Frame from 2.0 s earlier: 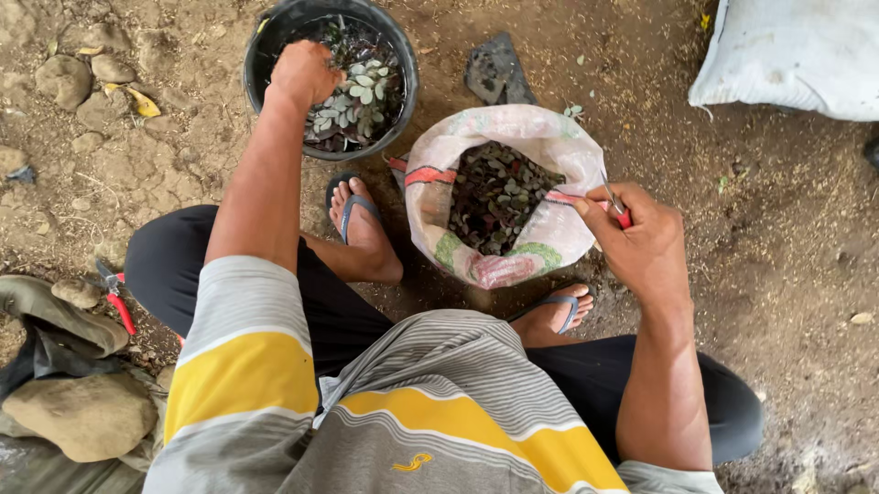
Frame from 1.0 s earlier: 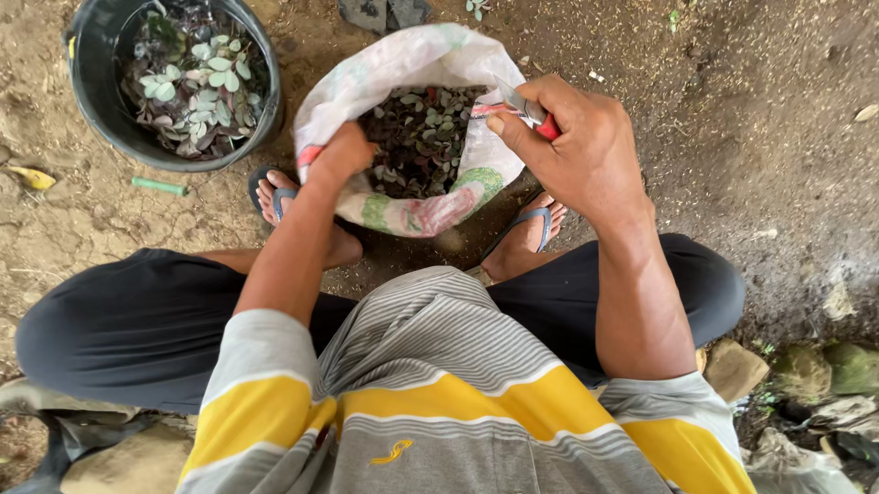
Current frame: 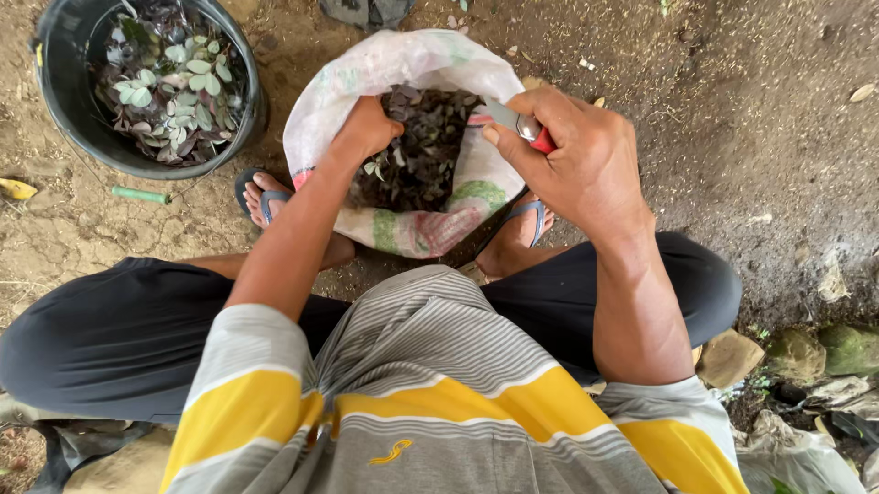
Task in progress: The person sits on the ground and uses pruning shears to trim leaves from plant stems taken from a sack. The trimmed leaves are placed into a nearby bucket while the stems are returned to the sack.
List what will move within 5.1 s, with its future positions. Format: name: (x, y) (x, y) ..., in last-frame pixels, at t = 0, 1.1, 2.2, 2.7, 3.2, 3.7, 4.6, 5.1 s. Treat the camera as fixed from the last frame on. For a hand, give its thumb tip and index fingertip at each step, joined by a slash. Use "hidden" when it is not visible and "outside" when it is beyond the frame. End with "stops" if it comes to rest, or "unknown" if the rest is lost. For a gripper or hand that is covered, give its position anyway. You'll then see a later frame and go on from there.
small red-handled knife: (529, 129) (516, 119) (478, 118) (482, 128) (485, 117) (489, 114) (501, 122) (513, 124)
leafy stem cutting: hidden (440, 148) (424, 145) (417, 143) (387, 164) (420, 167) (387, 124) (401, 142)
left hand: (408, 131)/(386, 94) (441, 138)/(435, 123) (402, 120)/(412, 105) (371, 98)/(379, 91) (378, 105)/(374, 79) (410, 128)/(419, 110) (328, 79)/(325, 66) (353, 92)/(357, 92)
right hand: (491, 133)/(515, 112) (481, 130)/(514, 113) (445, 153)/(461, 98) (476, 174)/(484, 149) (451, 151)/(456, 144) (436, 135)/(438, 123) (454, 139)/(459, 133) (459, 138)/(466, 112)

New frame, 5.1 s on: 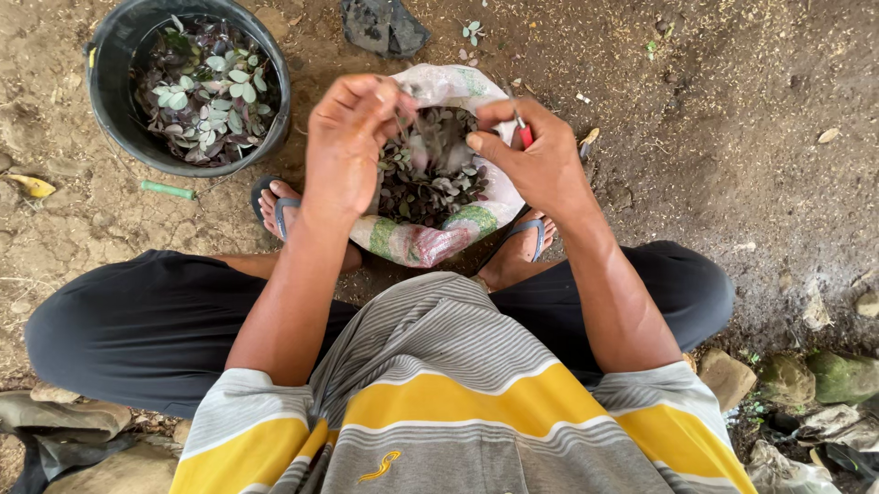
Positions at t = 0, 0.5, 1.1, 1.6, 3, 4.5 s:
small red-handled knife: (523, 130) (524, 125) (528, 121) (479, 140) (496, 144) (541, 94)
leafy stem cutting: (423, 140) (443, 158) (440, 174) (443, 177) (449, 179) hidden
left hand: (385, 94)/(387, 94) (431, 118)/(432, 109) (441, 128)/(446, 133) (450, 135)/(453, 133) (456, 144)/(463, 135) (435, 179)/(427, 182)
right hand: (474, 141)/(481, 119) (479, 127)/(482, 118) (484, 119)/(490, 108) (463, 150)/(485, 136) (475, 157)/(490, 133) (541, 109)/(535, 108)

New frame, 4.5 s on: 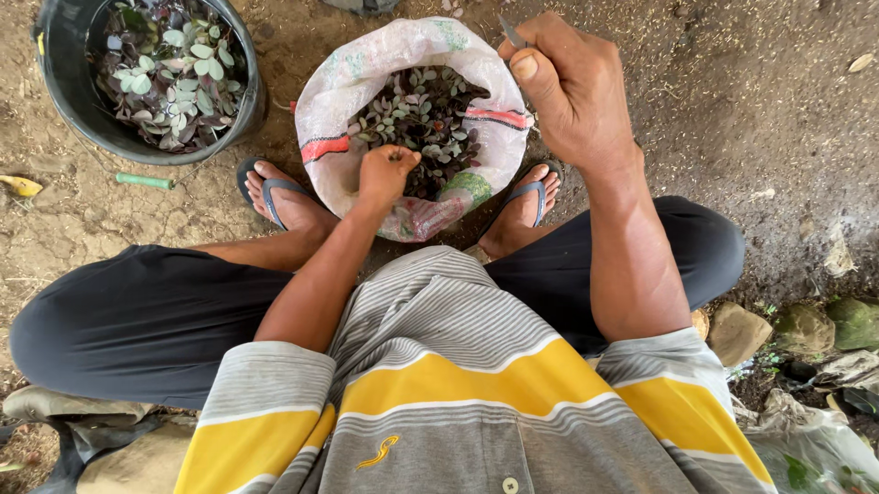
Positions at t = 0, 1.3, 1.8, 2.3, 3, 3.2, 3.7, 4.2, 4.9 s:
small red-handled knife: (518, 43) (468, 104) (504, 83) (463, 127) (493, 103) (483, 116) (463, 130) (513, 49) (500, 99)
leafy stem cutting: (402, 148) (441, 153) (429, 156) (425, 168) (431, 154) (429, 159) (422, 163) (339, 122) hidden
left hand: (419, 147)/(412, 151) (449, 140)/(430, 143) (436, 130)/(434, 113) (430, 130)/(442, 123) (430, 128)/(431, 129) (433, 128)/(427, 126) (429, 134)/(426, 127) (346, 86)/(343, 92) (371, 141)/(364, 144)
right hand: (516, 61)/(513, 60) (442, 122)/(441, 109) (463, 100)/(469, 72) (436, 149)/(455, 110) (475, 118)/(482, 90) (452, 134)/(468, 106) (434, 151)/(458, 118) (510, 74)/(512, 68) (461, 103)/(479, 92)

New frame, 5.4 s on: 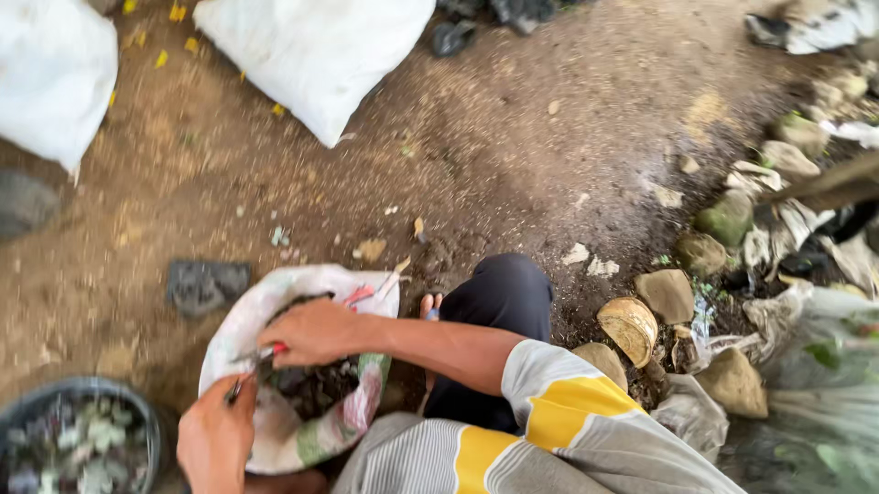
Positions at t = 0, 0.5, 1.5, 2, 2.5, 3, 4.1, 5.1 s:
small red-handled knife: (265, 353) (265, 314) (265, 242) (294, 274) (329, 255) (323, 269) (300, 296) (308, 262)
leafy stem cutting: hidden hidden (211, 323) (224, 311) (252, 339) (274, 338) (277, 342) (266, 347)
left hand: (250, 380)/(239, 375) (243, 342)/(207, 328) (176, 281)/(180, 263) (209, 284)/(216, 279) (240, 311)/(242, 298) (263, 306)/(272, 294) (277, 310)/(284, 303) (267, 307)/(259, 301)
right hand: (277, 368)/(268, 353) (262, 348)/(265, 317) (235, 278)/(237, 269) (267, 301)/(266, 301) (298, 266)/(294, 263) (291, 290)/(288, 286) (280, 319)/(286, 287) (301, 273)/(303, 255)

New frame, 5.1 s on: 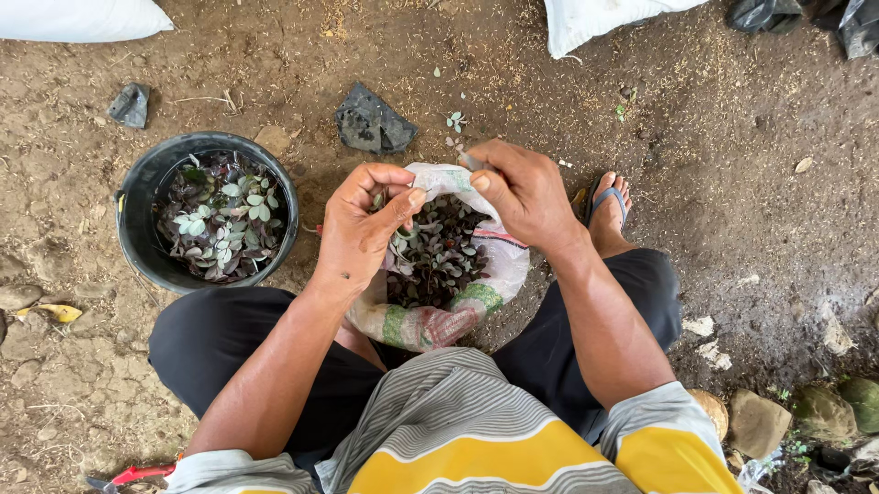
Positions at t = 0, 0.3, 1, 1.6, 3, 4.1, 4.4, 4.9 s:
small red-handled knife: (477, 167) (464, 191) (453, 203) (512, 143) (483, 149) (459, 201) (478, 179) (452, 201)
leafy stem cutting: (398, 233) (404, 239) (407, 256) (394, 227) hidden hidden hidden hidden
leafy stem cutting: hidden hidden hidden hidden (421, 243) (416, 257) (409, 256) (416, 249)
left hand: (416, 195)/(409, 185) (415, 195)/(417, 197) (424, 205)/(435, 204) (405, 188)/(405, 194) (432, 197)/(435, 186) (429, 206)/(440, 209) (419, 205)/(432, 204) (428, 205)/(431, 198)
right hand: (470, 176)/(470, 156) (445, 202)/(451, 180) (432, 221)/(441, 188) (516, 156)/(498, 150) (489, 157)/(469, 160) (448, 212)/(457, 193) (476, 185)/(477, 180) (436, 214)/(451, 191)

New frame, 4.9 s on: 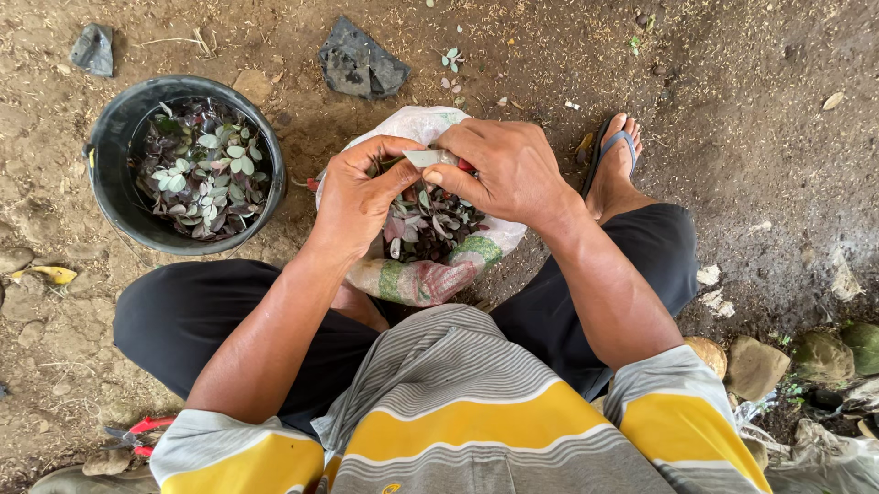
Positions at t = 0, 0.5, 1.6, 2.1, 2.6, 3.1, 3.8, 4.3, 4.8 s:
small red-handled knife: (445, 159) (468, 117) (469, 121) (488, 131) (479, 138) (478, 117) (459, 163) (494, 119) (454, 165)
leafy stem cutting: hidden hidden (425, 200) (431, 195) (433, 188) (424, 205) (422, 207) (407, 221) (418, 204)
left hand: (419, 165)/(422, 155) (411, 169)/(413, 168) (430, 207)/(424, 196) (443, 177)/(436, 179) (426, 159)/(429, 153) (436, 170)/(440, 158) (431, 168)/(443, 158) (419, 176)/(428, 178) (431, 167)/(428, 159)
right hand: (426, 176)/(444, 148) (467, 125)/(475, 126) (462, 133)/(474, 130) (459, 145)/(481, 134) (452, 157)/(452, 157) (472, 130)/(460, 131) (439, 175)/(453, 154) (497, 125)/(491, 125) (434, 181)/(459, 159)

